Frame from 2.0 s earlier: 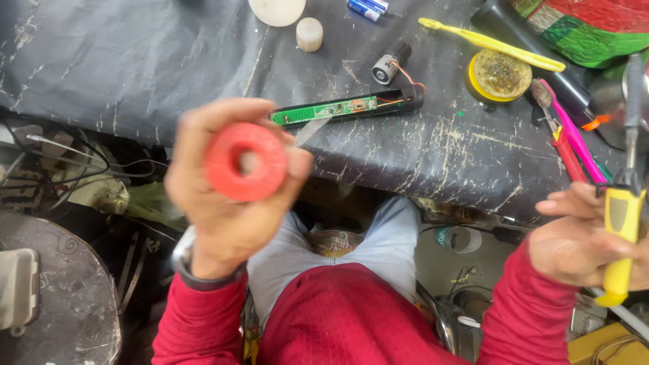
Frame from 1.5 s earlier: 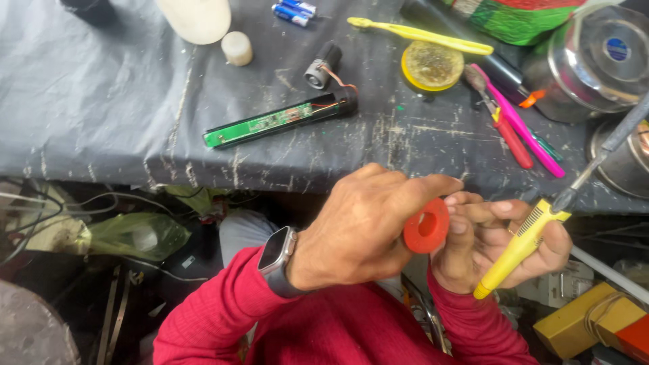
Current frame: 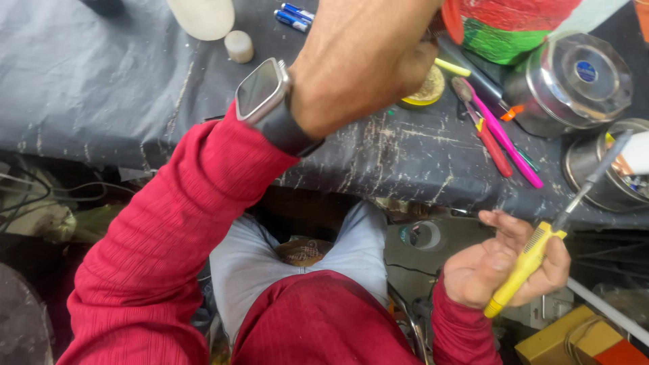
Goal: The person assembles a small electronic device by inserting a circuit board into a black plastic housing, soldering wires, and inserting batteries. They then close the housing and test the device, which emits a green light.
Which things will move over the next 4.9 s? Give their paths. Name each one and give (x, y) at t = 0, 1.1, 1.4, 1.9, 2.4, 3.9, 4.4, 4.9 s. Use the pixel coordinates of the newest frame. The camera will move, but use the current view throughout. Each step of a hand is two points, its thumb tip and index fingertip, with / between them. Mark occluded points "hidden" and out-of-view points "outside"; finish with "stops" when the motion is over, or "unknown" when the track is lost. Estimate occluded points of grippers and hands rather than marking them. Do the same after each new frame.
red solder wire spool: (450, 18) (269, 131) (269, 126) (266, 118) stops
yellow soldering iron: (542, 238) (411, 104) (409, 100) (405, 99) (406, 94) (400, 86) (401, 91) (403, 92)
left hand: (418, 41)/(433, 14) (272, 136)/(248, 93) (271, 133)/(247, 89) (271, 128)/(245, 86) (275, 125)/(246, 80) (275, 123)/(245, 80) (271, 120)/(239, 82) (271, 121)/(239, 83)
right hand: (506, 252)/(568, 236) (435, 92)/(420, 98) (430, 86)/(417, 93) (424, 85)/(412, 93) (424, 80)/(410, 86) (418, 72)/(403, 84) (419, 78)/(406, 86) (421, 80)/(408, 84)

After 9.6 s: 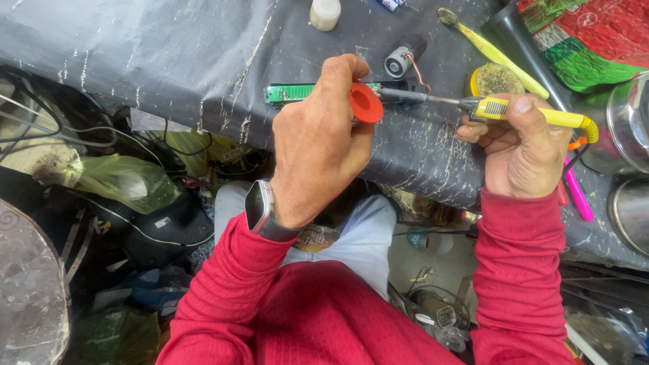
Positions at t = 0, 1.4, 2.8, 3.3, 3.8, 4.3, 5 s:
red solder wire spool: (362, 104) (362, 106) hidden hidden hidden (72, 3) (72, 3)
yellow soldering iron: (494, 107) (497, 109) hidden outside (591, 278) (578, 285) (578, 285)
black housing with green circuit board: (306, 94) (306, 94) (306, 94) (306, 94) (306, 94) (337, 98) (311, 116)
blue AA battery: (387, 4) (387, 4) (387, 4) (387, 4) (387, 4) (387, 4) outside

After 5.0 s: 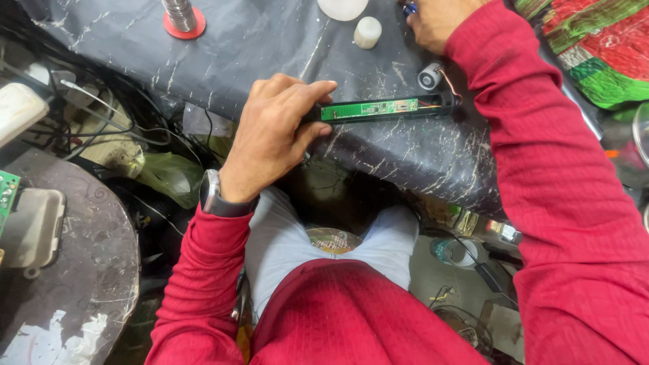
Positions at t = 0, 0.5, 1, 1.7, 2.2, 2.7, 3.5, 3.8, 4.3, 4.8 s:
black housing with green circuit board: (381, 108) (386, 112) (416, 117) (403, 120) (394, 121) (401, 119) (414, 114) (411, 115) (412, 120) (413, 113)
blue AA battery: (408, 9) (442, 43) (494, 92) (414, 115) (399, 118) (426, 106) (427, 110) stops
blue AA battery: (414, 5) (453, 46) (517, 115) (462, 117) hidden hidden (487, 122) (417, 120) (397, 124) (399, 127)
left hand: (327, 129)/(333, 84) (344, 134)/(329, 113) (358, 129)/(358, 121) (364, 128)/(366, 118) (362, 129)/(365, 120) (360, 129)/(364, 121) (363, 128)/(365, 120) (363, 130)/(366, 120) (365, 133)/(370, 124) (363, 140)/(372, 123)
right hand: (411, 19)/(411, 6) (462, 23)/(473, 25) (516, 61)/(516, 59) (415, 113)/(430, 100) (402, 121)/(408, 116) (418, 135)/(420, 114) (468, 128)/(485, 118) (425, 129)/(438, 114) (411, 127)/(417, 117) (415, 145)/(423, 120)

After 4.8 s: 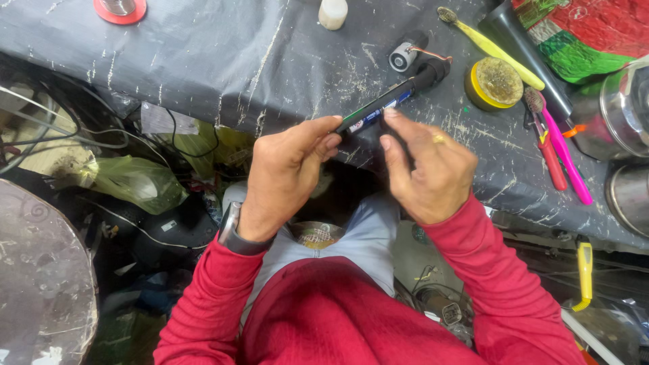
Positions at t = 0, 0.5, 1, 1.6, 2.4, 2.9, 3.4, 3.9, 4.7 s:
black housing with green circuit board: (383, 101) (381, 97) (384, 97) (398, 101) (399, 100) (404, 103) stops
left hand: (329, 136)/(337, 117) (323, 122)/(328, 98) (370, 123)/(358, 71) (369, 119)/(368, 95) (364, 122)/(375, 97) (369, 119)/(384, 97) (367, 119)/(384, 96) (361, 127)/(386, 100) (359, 125)/(383, 102)
right hand: (387, 137)/(392, 110) (401, 104)/(417, 85) (406, 107)/(422, 79) (404, 131)/(415, 123) (396, 122)/(409, 116) (397, 118)/(408, 116) (398, 123)/(413, 121) (397, 123)/(407, 120) (400, 119)/(411, 126)

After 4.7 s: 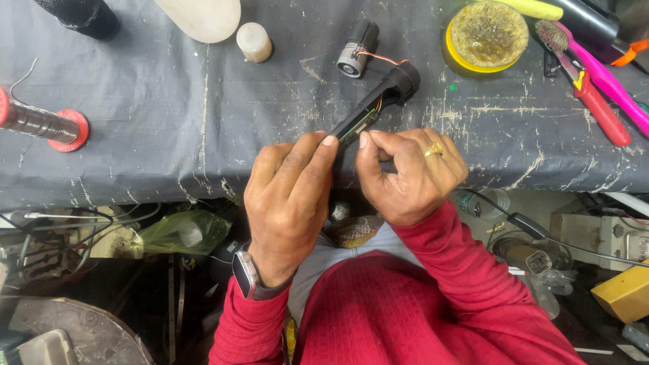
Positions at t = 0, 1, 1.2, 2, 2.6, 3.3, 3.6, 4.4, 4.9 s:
black housing with green circuit board: (363, 115) (359, 115) (363, 115) (353, 119) (362, 121) (353, 121) (349, 122) (341, 130) (346, 123)
left hand: (320, 158)/(327, 135) (324, 155)/(325, 133) (328, 157)/(327, 133) (324, 158)/(317, 136) (328, 165)/(327, 137) (326, 154)/(318, 134) (331, 155)/(318, 134) (327, 157)/(314, 138) (326, 158)/(312, 141)
right hand: (367, 130)/(379, 138) (367, 131)/(373, 128) (369, 128)/(377, 126) (361, 131)/(368, 128) (373, 133)/(378, 129) (361, 131)/(372, 125) (362, 127)/(373, 121) (360, 120)/(371, 116) (362, 118)/(371, 120)

